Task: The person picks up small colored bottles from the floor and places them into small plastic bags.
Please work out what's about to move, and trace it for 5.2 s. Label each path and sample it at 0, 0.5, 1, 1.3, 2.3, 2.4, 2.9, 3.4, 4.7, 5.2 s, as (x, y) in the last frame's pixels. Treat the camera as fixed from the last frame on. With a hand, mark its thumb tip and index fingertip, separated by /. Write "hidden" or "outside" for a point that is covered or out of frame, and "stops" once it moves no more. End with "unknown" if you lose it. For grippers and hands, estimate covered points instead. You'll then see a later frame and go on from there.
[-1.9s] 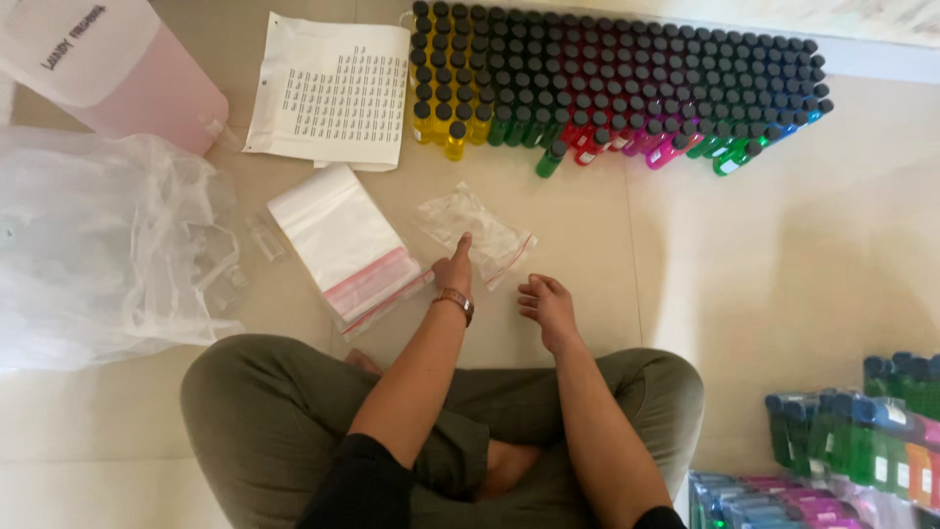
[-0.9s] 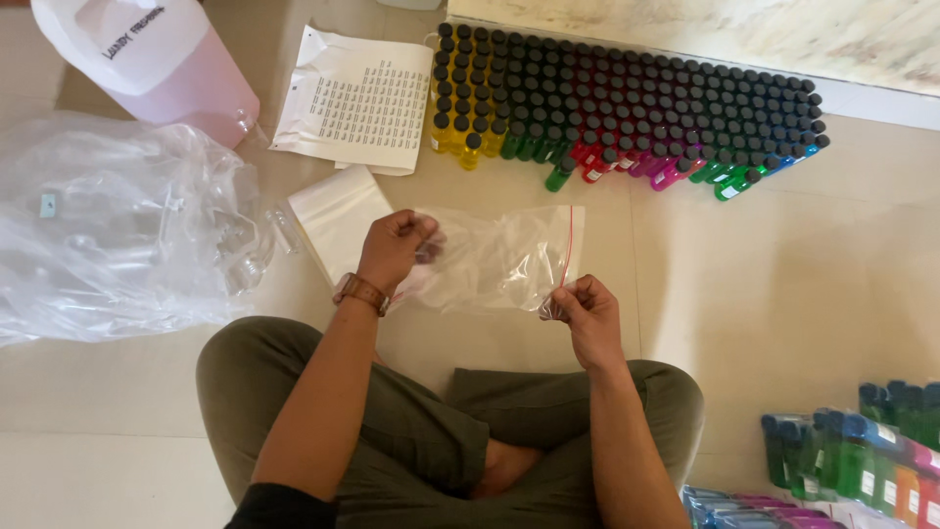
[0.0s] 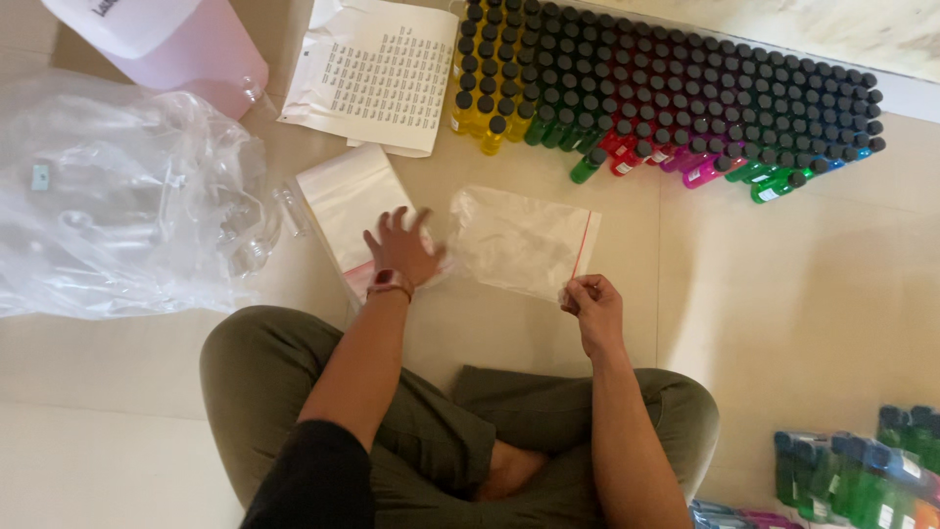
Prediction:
clear zip bag with red seal: (521, 242) (510, 248) (517, 263) (545, 269) (553, 180) (557, 204) (549, 254) (519, 239) stops
left hand: (445, 245)/(426, 213) (440, 252)/(424, 218) (267, 445)/(261, 448) (271, 499)/(253, 490) (169, 447)/(169, 438) (190, 436)/(167, 424) (527, 262)/(520, 262) (500, 313)/(496, 283) (540, 319)/(530, 304) (530, 327)/(532, 301)
right hand: (572, 282)/(576, 282) (557, 283)/(560, 283) (560, 289)/(569, 297) (586, 257)/(595, 240) (624, 195)/(633, 195) (620, 217)/(627, 223) (578, 266)/(582, 270) (567, 296)/(563, 281) (863, 181)/(874, 156) (859, 180)/(863, 171)

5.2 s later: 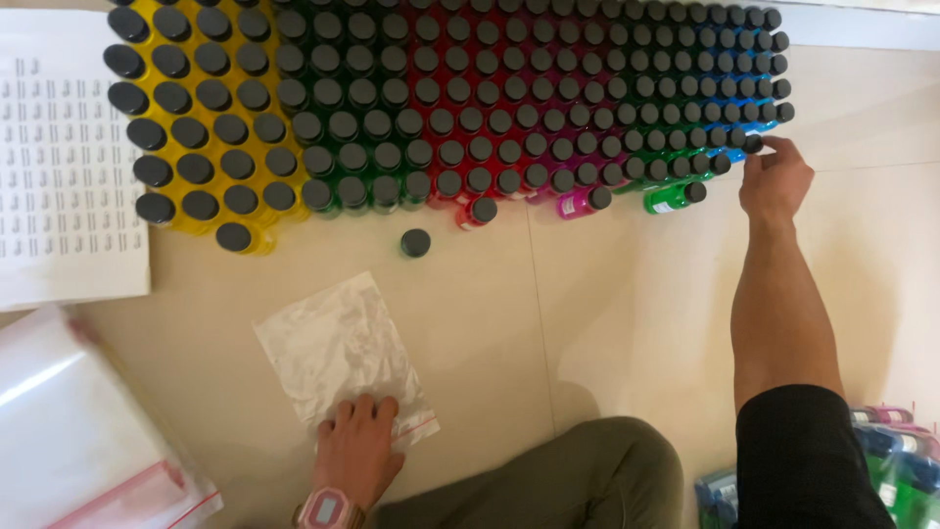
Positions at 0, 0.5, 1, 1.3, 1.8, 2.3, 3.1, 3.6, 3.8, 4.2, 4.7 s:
clear zip bag with red seal: (342, 364) (342, 364) (354, 351) (337, 351) (318, 350) (350, 346) (315, 361) (331, 357) (364, 336) (359, 305) (350, 326)
small blue bottle: (737, 148) (736, 167) (632, 274) (459, 373) (455, 355) (542, 312) (373, 490) (387, 435) (379, 419) (376, 402) (378, 359)
left hand: (392, 456)/(387, 422) (388, 431)/(391, 428) (385, 403)/(386, 403) (358, 388)/(354, 391) (330, 395)/(317, 386) (347, 375)/(331, 362) (310, 380)/(314, 387) (371, 385)/(356, 370) (360, 391)/(376, 369) (403, 362)/(410, 364) (368, 359)/(367, 360)
right hand: (757, 156)/(761, 141) (744, 169)/(760, 155) (637, 286)/(643, 269) (464, 384)/(467, 351) (473, 363)/(454, 336) (546, 326)/(558, 294) (395, 511)/(407, 492) (412, 453)/(405, 455) (403, 437)/(391, 438) (395, 415)/(392, 409) (397, 378)/(411, 375)

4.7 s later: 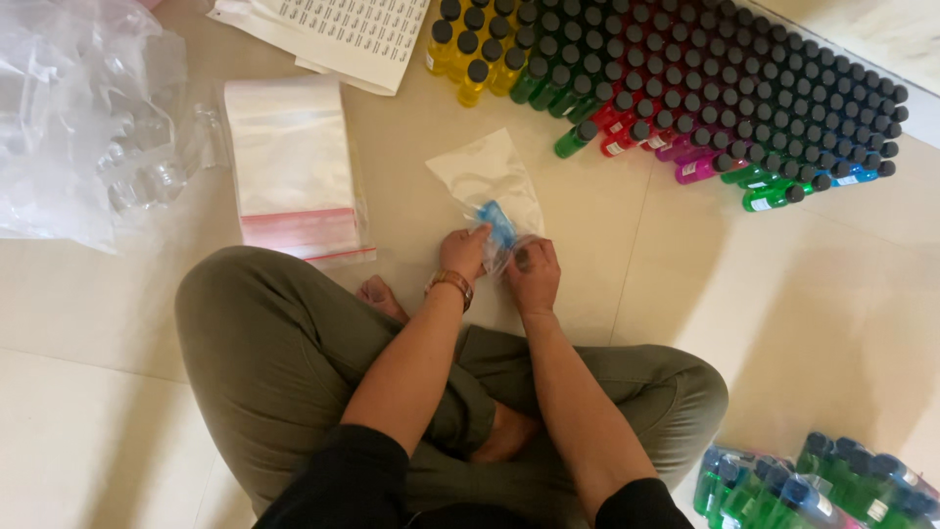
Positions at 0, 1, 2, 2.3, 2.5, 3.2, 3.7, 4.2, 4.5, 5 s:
clear zip bag with red seal: (492, 195) (493, 217) (495, 223) (494, 223) (493, 225) (491, 231) (497, 231) (502, 236) (497, 241) (491, 237)
small blue bottle: (501, 229) (498, 218) (487, 229) (487, 230) (494, 222) (474, 198) stops
left hand: (494, 225)/(482, 236) (461, 183)/(430, 167) (472, 201)/(446, 162) (475, 219)/(450, 166) (476, 222)/(460, 170) (464, 211)/(464, 163) (464, 209)/(466, 176) stops
right hand: (508, 251)/(520, 252) (496, 241)/(511, 228) (495, 249)/(510, 234) (491, 246)/(507, 222) (496, 238)/(516, 239) (489, 248)/(497, 219) (499, 238)/(503, 208) (537, 264)/(520, 225) (518, 257)/(502, 234) (513, 259)/(503, 226)

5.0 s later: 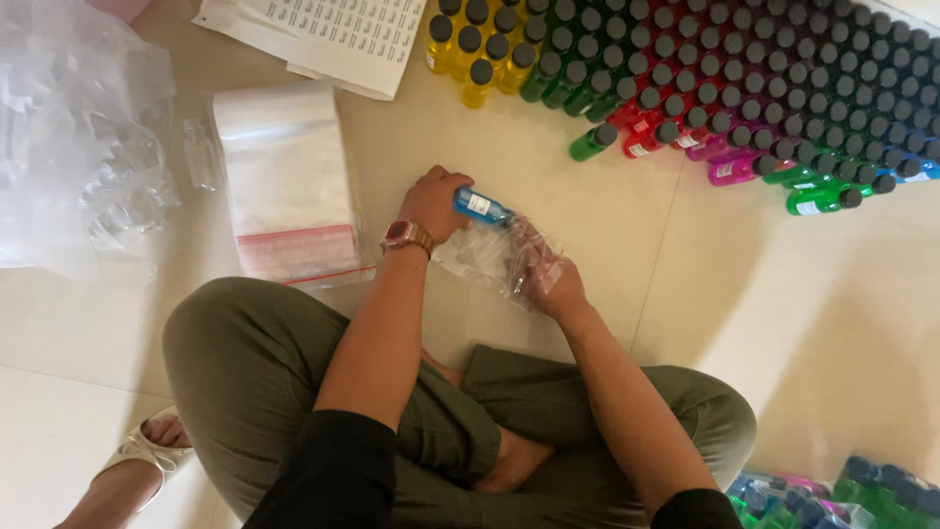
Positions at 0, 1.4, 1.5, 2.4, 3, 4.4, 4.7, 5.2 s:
clear zip bag with red seal: (499, 250) (517, 247) (517, 246) (515, 246) (515, 247) (505, 236) (501, 231) (496, 230)
small blue bottle: (483, 207) (498, 215) (496, 210) (497, 192) (493, 196) (483, 205) stops
small dark green bottle: (592, 143) (592, 143) (592, 143) (592, 143) (627, 214) (492, 227) stops
left hand: (470, 218)/(470, 186) (481, 226)/(484, 198) (480, 224)/(483, 196) (473, 215)/(475, 184) (472, 213)/(475, 174) (478, 195)/(470, 162) (483, 200)/(469, 163) (479, 211)/(464, 162)
right hand: (522, 274)/(512, 239) (517, 240)/(526, 240) (518, 240)/(527, 235) (626, 213)/(627, 198) (637, 220)/(650, 208) (526, 261)/(517, 246) (510, 244)/(512, 229) (491, 248)/(506, 224)

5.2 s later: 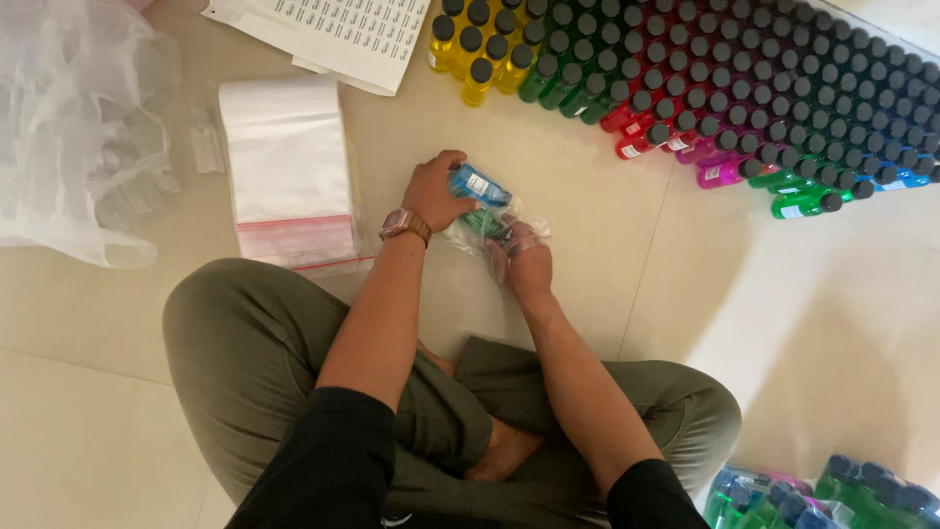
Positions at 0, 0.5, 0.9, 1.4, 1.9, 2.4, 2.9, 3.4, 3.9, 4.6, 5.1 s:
clear zip bag with red seal: (493, 223) (497, 220) (500, 220) (504, 221) (508, 221) (503, 217) (503, 211) (505, 204) (505, 204) (502, 204) (499, 198)
small blue bottle: (482, 187) (488, 189) (493, 188) (498, 189) (501, 187) (509, 165) stops
small dark green bottle: (488, 223) (482, 207) (479, 202) (480, 203) (483, 207) (471, 202) (470, 193) (471, 184) (469, 184) (470, 181) (469, 176)
left hand: (478, 204)/(465, 157) (485, 214)/(477, 157) (487, 219)/(478, 161) (493, 222)/(488, 160) (492, 226)/(492, 162) (466, 217)/(467, 169) (462, 208)/(457, 171) (463, 197)/(458, 176) (465, 197)/(458, 173) (460, 193)/(461, 169) (456, 195)/(458, 167)
right hand: (488, 241)/(504, 218) (491, 237)/(509, 221) (492, 242)/(494, 212) (497, 236)/(501, 214) (492, 228)/(504, 222) (500, 241)/(503, 216) (487, 236)/(498, 228) (497, 235)/(509, 209) (490, 233)/(505, 208) (484, 230)/(496, 192) (476, 227)/(494, 182)

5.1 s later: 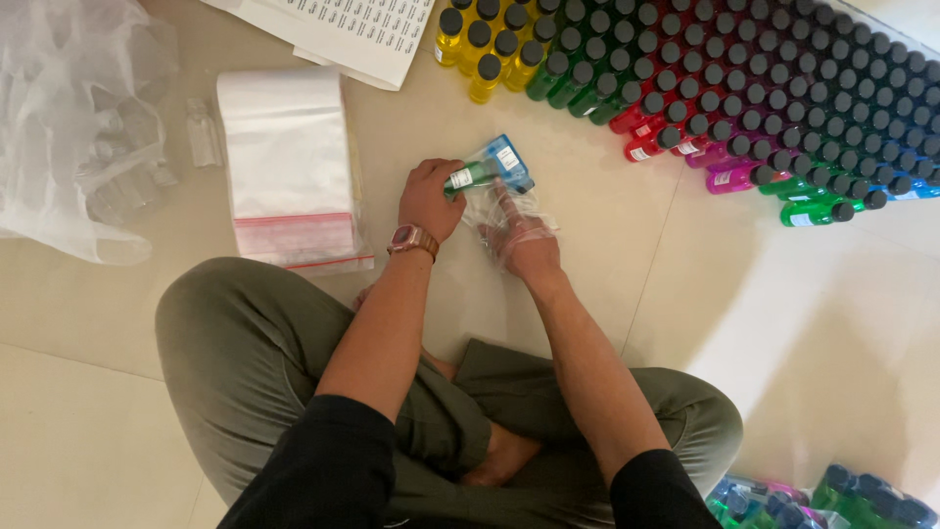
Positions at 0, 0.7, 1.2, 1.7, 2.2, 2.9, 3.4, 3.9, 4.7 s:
small dark green bottle: (472, 176) (472, 170) (476, 167) (488, 157) (506, 152) stops
small bright green bottle: (815, 215) (815, 215) (815, 215) (815, 215) (815, 215) (773, 222) (585, 279) (507, 295) (502, 219)
left hand: (458, 194)/(460, 165) (457, 189)/(463, 161) (460, 186)/(467, 159) (459, 181)/(483, 153) (472, 183)/(468, 127) (479, 173)/(475, 146) (476, 249)/(473, 216) (471, 260)/(467, 240) (484, 260)/(484, 249)
right hand: (478, 229)/(497, 183) (471, 223)/(495, 183) (495, 268)/(496, 221) (681, 265)/(680, 245) (824, 219)/(860, 188) (784, 229)/(798, 218) (605, 291)/(618, 276) (526, 304)/(533, 296) (515, 238)/(521, 244)

